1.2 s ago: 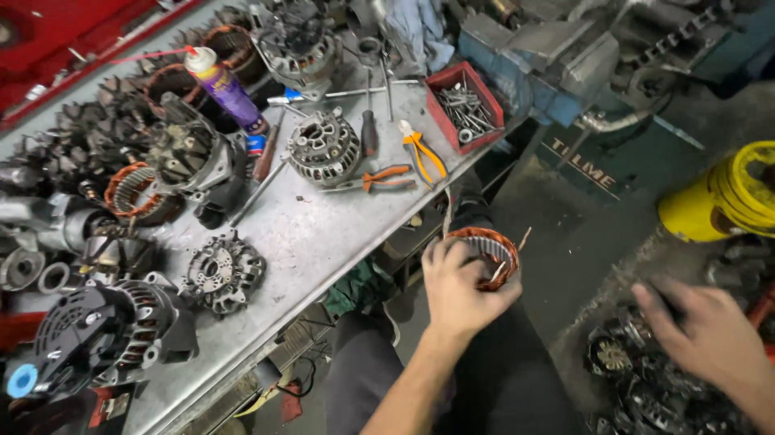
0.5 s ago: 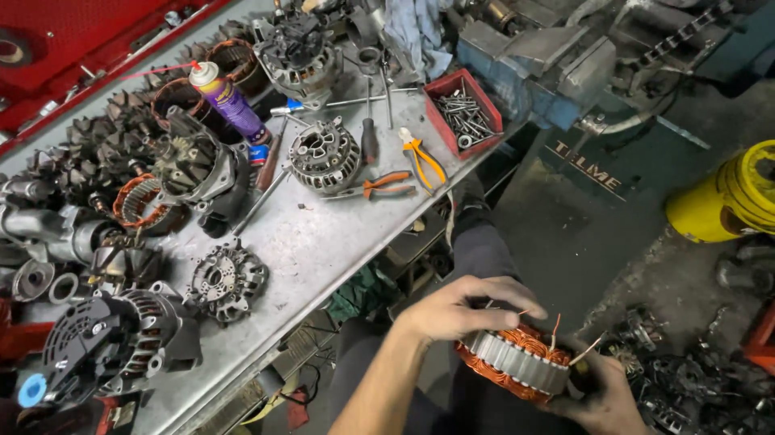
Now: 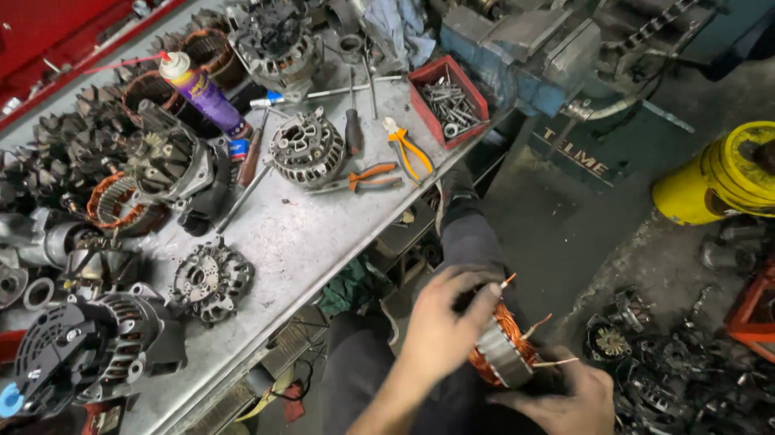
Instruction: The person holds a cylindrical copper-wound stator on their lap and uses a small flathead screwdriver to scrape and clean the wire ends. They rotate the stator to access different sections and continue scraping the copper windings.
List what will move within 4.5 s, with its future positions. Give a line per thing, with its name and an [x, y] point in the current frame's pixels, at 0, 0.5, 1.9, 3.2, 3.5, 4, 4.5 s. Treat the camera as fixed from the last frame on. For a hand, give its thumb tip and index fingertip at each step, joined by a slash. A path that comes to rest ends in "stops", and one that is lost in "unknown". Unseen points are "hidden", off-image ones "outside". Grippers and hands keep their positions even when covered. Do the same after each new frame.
copper-wound cylindrical stator: [499, 343] [483, 342] [495, 336] [495, 344] [517, 349] [523, 334] [526, 328]
small flathead screwdriver with dark handle: [551, 381] [564, 363] [543, 293] [539, 302] [568, 272] [576, 305] [584, 301]
left hand: [508, 304]/[505, 288] [472, 293]/[472, 281] [504, 297]/[503, 282] [500, 310]/[501, 300] [518, 314]/[517, 303] [540, 316]/[536, 306] [543, 317]/[539, 309]
right hand: [496, 399]/[531, 349] [531, 374]/[530, 354] [537, 294]/[562, 293] [533, 307]/[553, 295] [564, 289]/[592, 286] [593, 318]/[584, 296] [588, 310]/[583, 292]

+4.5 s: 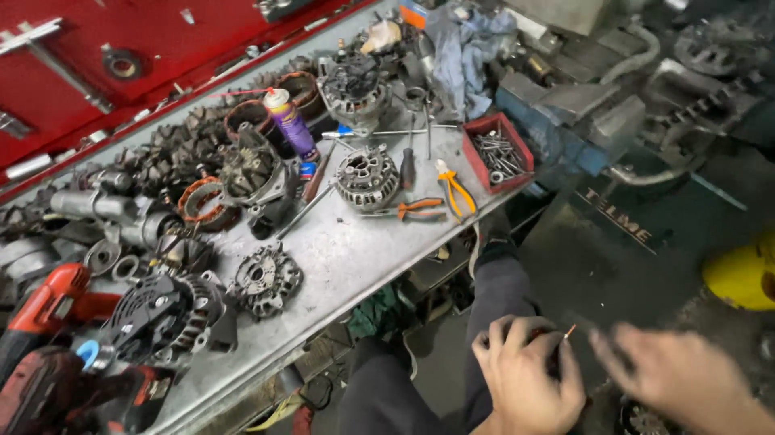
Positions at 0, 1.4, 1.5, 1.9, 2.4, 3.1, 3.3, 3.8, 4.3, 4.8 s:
copper-wound cylindrical stator: [547, 360] [537, 373] [537, 374] [536, 359] [538, 365] [533, 364] [532, 366] [523, 368] [525, 369] [511, 370]
small flathead screwdriver with dark handle: [613, 350] [600, 368] [593, 366] [614, 348] [605, 380] [617, 358] [614, 367] [629, 382] [619, 392] [687, 373]
left hand: [565, 351]/[561, 343] [556, 363]/[548, 352] [552, 357]/[546, 347] [562, 357]/[554, 347] [575, 369]/[565, 352] [580, 380]/[567, 356] [578, 381]/[567, 359] [588, 391]/[576, 370] [581, 386]/[570, 365] [537, 394]/[502, 360]
right hand: [616, 360]/[612, 341] [603, 385]/[623, 381] [593, 380]/[614, 376] [604, 375]/[644, 387] [612, 366]/[659, 383] [618, 371]/[656, 371] [614, 368]/[656, 372] [617, 389]/[659, 399] [618, 379]/[666, 391] [663, 365]/[666, 370]

